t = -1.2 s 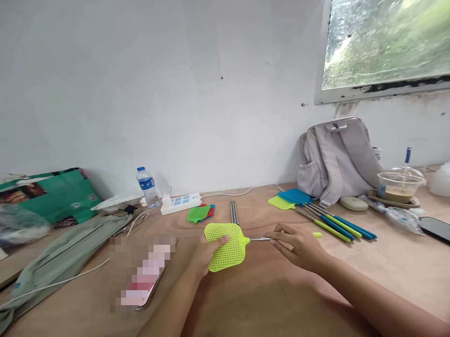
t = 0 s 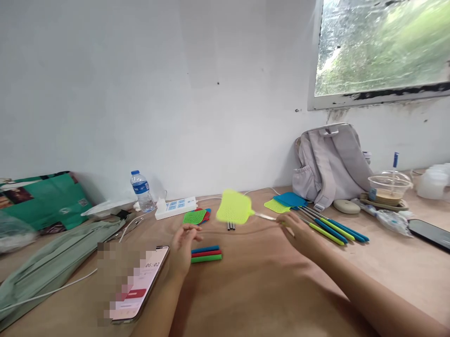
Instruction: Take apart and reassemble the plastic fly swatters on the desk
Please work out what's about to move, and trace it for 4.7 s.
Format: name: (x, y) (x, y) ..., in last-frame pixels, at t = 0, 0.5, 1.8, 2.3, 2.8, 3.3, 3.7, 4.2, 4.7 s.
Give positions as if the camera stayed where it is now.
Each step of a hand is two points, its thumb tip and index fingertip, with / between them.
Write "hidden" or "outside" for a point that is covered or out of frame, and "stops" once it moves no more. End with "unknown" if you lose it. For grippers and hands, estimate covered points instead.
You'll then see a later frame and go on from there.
yellow-green fly swatter: (236, 208) (284, 200) stops
green handle grip: (207, 258) (207, 258) (212, 266) (233, 264) (234, 260) (234, 257) (238, 264) (248, 270) (247, 269)
metal telescopic rod: (234, 227) (234, 227) (261, 223) (275, 241) (266, 248) (259, 248) (267, 253) (269, 261) (275, 263)
left hand: (194, 228)/(197, 229) (207, 246)/(211, 250) (219, 266)/(222, 265) (237, 247)/(239, 249) (236, 247)/(239, 253) (238, 256)/(241, 258) (244, 266)/(249, 260) (255, 273)/(258, 271) (255, 271)/(247, 269)
right hand: (284, 224)/(277, 224) (294, 223)/(287, 220) (261, 234)/(258, 228) (270, 243)/(271, 243) (267, 252)/(259, 250) (261, 252)/(257, 251) (261, 262)/(257, 262) (256, 290)/(250, 265) (259, 283)/(250, 268)

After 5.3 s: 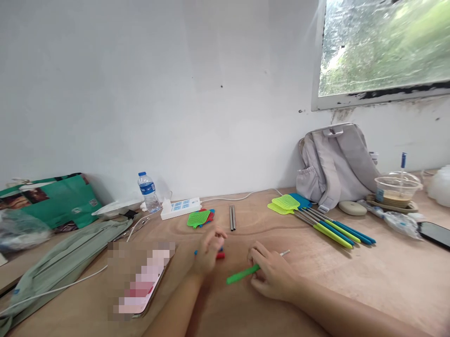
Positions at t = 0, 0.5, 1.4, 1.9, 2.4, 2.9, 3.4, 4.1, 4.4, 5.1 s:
green mesh swatter head: (198, 219) (198, 219) (197, 216) (202, 206) (231, 284) (237, 296) (228, 305) (222, 317) (220, 316) (232, 302)
green handle grip: (243, 274) (259, 278) (292, 264) (310, 256) (305, 249) (300, 242) (299, 242) (293, 249) (293, 253) (290, 258)
metal telescopic rod: (274, 259) (260, 245) (267, 246) (263, 248) (266, 235) (265, 254) (263, 262) (258, 282) (255, 286) (270, 272)
left hand: (221, 237)/(226, 240) (193, 233)/(198, 230) (193, 224)/(198, 220) (193, 221)/(187, 210) (238, 255)/(234, 240) (249, 267)/(249, 270) (246, 283)/(246, 280) (249, 305)/(242, 307) (247, 306)/(239, 308) (241, 276)/(246, 282)
right hand: (262, 277)/(251, 269) (266, 263)/(257, 267) (288, 259)/(269, 246) (267, 250)/(263, 252) (271, 239)/(268, 241) (263, 255)/(269, 259) (263, 265)/(265, 267) (258, 289)/(261, 288) (256, 290)/(259, 289) (294, 264)/(283, 265)

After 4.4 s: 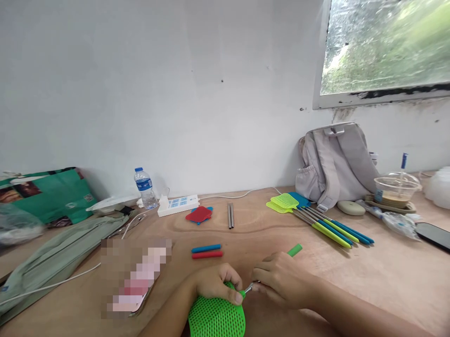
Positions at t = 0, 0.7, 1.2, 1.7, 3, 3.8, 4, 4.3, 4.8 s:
green mesh swatter head: (217, 315) (229, 301) (274, 202) hidden (288, 199) stops
green handle grip: (292, 252) (289, 256) (332, 222) hidden (343, 227) stops
metal telescopic rod: (253, 285) (269, 270) (303, 211) hidden (313, 213) stops
red handle grip: (207, 255) (207, 255) (207, 255) (207, 255) (207, 255) (213, 259) (216, 258) (237, 261) (245, 258)
metal telescopic rod: (232, 215) (232, 215) (232, 215) (232, 215) (232, 215) (237, 220) (242, 225) (269, 227) (282, 248)
left hand: (245, 305)/(236, 306) (239, 275)/(244, 281) (237, 262)/(241, 267) (238, 267)/(242, 270) (205, 247)/(210, 248) (215, 262)/(219, 262) (219, 261)/(222, 261) (234, 246)/(235, 247) (252, 256)/(254, 257)
right hand: (254, 288)/(257, 287) (292, 263)/(281, 263) (338, 207)/(336, 207) unknown

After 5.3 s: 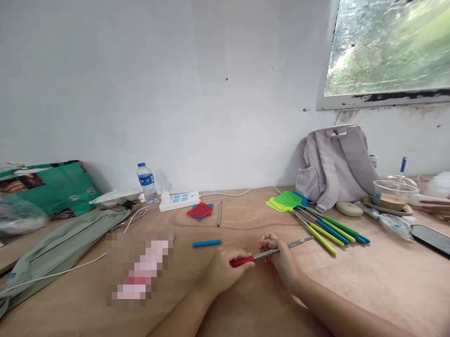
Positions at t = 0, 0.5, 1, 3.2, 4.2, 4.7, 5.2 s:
red handle grip: (242, 261) (247, 264) (247, 261) (284, 270) (297, 251) (305, 256) (302, 262)
metal telescopic rod: (278, 249) (278, 255) (274, 251) (278, 229) (260, 256) (260, 263) (259, 269)
red mesh swatter head: (200, 211) (200, 211) (200, 211) (230, 282) (217, 268) (216, 267) (215, 271)
left hand: (255, 265)/(256, 261) (256, 266)/(254, 268) (254, 265)/(260, 255) (244, 253)/(239, 260) (242, 269)/(237, 266) (242, 271)/(235, 275) (246, 278)/(242, 280)
right hand: (265, 244)/(262, 244) (254, 245)/(247, 246) (271, 235)/(269, 240) (270, 221)/(274, 234) (258, 260)/(249, 254) (260, 267)/(256, 261) (257, 272)/(258, 271)

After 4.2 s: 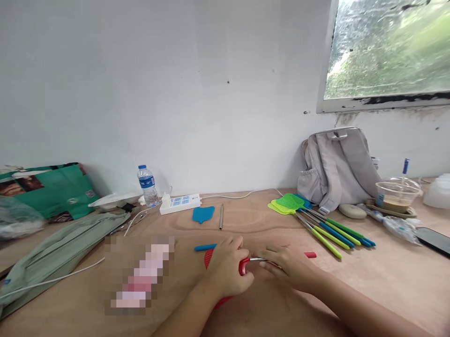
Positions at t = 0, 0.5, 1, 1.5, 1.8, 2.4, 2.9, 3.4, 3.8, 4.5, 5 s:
red handle grip: (304, 256) (312, 260) (308, 266) (310, 279) (319, 268) (333, 250) (341, 239) stops
metal telescopic rod: (266, 260) (266, 269) (265, 274) (265, 284) (268, 271) (315, 213) (316, 219) stops
red mesh swatter head: (221, 273) (220, 272) (219, 277) (220, 282) (228, 278) (296, 198) (297, 202) stops
blue handle grip: (207, 247) (207, 247) (207, 247) (207, 247) (207, 247) (207, 247) (219, 245) (207, 227) (214, 228) (216, 232) (221, 232)
metal telescopic rod: (221, 216) (221, 216) (221, 216) (221, 216) (221, 216) (221, 216) (221, 216) (221, 216) (227, 218) (233, 223) (240, 216)
left hand: (246, 274)/(241, 272) (246, 277)/(239, 281) (251, 284)/(246, 286) (256, 293)/(251, 290) (248, 273)/(249, 256) (210, 244)/(213, 241) (217, 246)/(219, 247) (211, 229)/(209, 227) (215, 226)/(217, 231) (217, 228)/(217, 232) (222, 228)/(223, 235)
right hand: (263, 265)/(253, 258) (265, 272)/(260, 265) (262, 277)/(263, 277) (267, 288)/(269, 290) (282, 274)/(274, 281) (316, 220)/(310, 219) (270, 250)/(260, 247) (223, 238)/(217, 230) (238, 224)/(237, 224) (231, 234)/(231, 233) (241, 212)/(244, 216)

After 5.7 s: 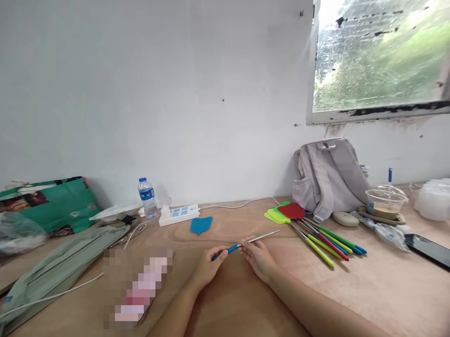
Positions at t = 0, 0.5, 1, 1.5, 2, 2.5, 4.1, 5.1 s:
blue handle grip: (226, 252) (232, 262) (231, 267) (231, 260) (232, 261) (257, 259) (253, 278) (256, 274)
metal telescopic rod: (259, 238) (268, 251) (268, 258) (258, 249) (258, 247) (257, 237) (235, 244) (236, 247)
blue mesh swatter head: (201, 225) (201, 225) (201, 225) (201, 225) (201, 225) (202, 224) (217, 222) hidden
left hand: (228, 250)/(232, 251) (239, 263)/(242, 257) (245, 271)/(248, 271) (239, 261)/(243, 258) (240, 261)/(246, 261) (210, 237)/(207, 228) (226, 228)/(225, 229) unknown
right hand: (242, 241)/(247, 242) (253, 237)/(241, 246) (246, 246)/(230, 249) (258, 236)/(255, 240) (255, 240)/(252, 245) (251, 236)/(253, 246) (236, 251)/(233, 258) (238, 251)/(233, 257)

